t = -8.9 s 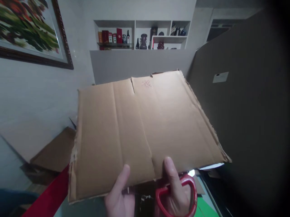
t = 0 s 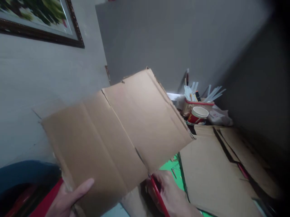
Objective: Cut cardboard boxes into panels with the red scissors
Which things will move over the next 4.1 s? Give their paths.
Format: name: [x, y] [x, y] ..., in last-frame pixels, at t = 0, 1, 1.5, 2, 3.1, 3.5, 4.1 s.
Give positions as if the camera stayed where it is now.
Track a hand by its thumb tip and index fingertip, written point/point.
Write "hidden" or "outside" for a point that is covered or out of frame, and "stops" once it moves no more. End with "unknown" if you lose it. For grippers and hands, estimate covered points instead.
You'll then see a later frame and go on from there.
red-handled scissors: [153, 184] [195, 153] [230, 128] [254, 136] outside outside hidden
large creased cardboard sheet: [119, 139] [104, 129] [135, 154] [146, 161] [163, 168] [162, 161] [167, 170]
left hand: [95, 177]/[82, 160] [75, 162]/[71, 148] unknown

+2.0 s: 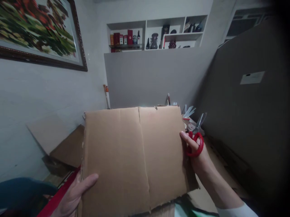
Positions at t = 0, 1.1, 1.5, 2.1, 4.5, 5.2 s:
red-handled scissors: [196, 137] [216, 152] [221, 152] [228, 152] hidden [190, 166]
large creased cardboard sheet: [138, 160] [148, 159] [148, 157] [149, 157] hidden [139, 166]
left hand: [102, 173]/[93, 164] [104, 163]/[108, 155] [102, 163]/[103, 155] [106, 165]/[106, 158] unknown
right hand: [181, 132]/[180, 137] [189, 147]/[180, 140] unknown

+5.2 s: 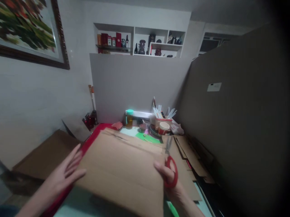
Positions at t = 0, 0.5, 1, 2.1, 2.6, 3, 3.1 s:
red-handled scissors: [169, 163] [174, 159] [176, 152] [167, 180] [172, 180] [180, 165] [184, 159]
large creased cardboard sheet: [123, 169] [114, 160] [108, 153] hidden hidden [105, 152] [101, 154]
cardboard panel with shipping label: [182, 172] [182, 172] [182, 172] [182, 172] [158, 158] [144, 160] [138, 161]
right hand: [157, 162]/[151, 149] [172, 162]/[173, 163] [174, 155]/[178, 155] [169, 185]/[164, 173] [178, 181]/[171, 177] unknown

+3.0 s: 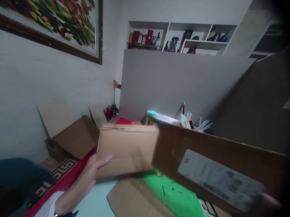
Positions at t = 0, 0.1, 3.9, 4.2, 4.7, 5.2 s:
red-handled scissors: [222, 201] [231, 196] hidden [253, 168] [237, 198] hidden
large creased cardboard sheet: [127, 151] [123, 152] [140, 159] [157, 167] [154, 178] [159, 183]
cardboard panel with shipping label: [174, 178] [168, 177] [240, 213] [240, 213] hidden hidden
left hand: [112, 154]/[108, 150] [115, 158]/[111, 152] [99, 153]/[103, 142] [114, 165]/[117, 142] [126, 166]/[128, 143] [134, 160]/[135, 144]

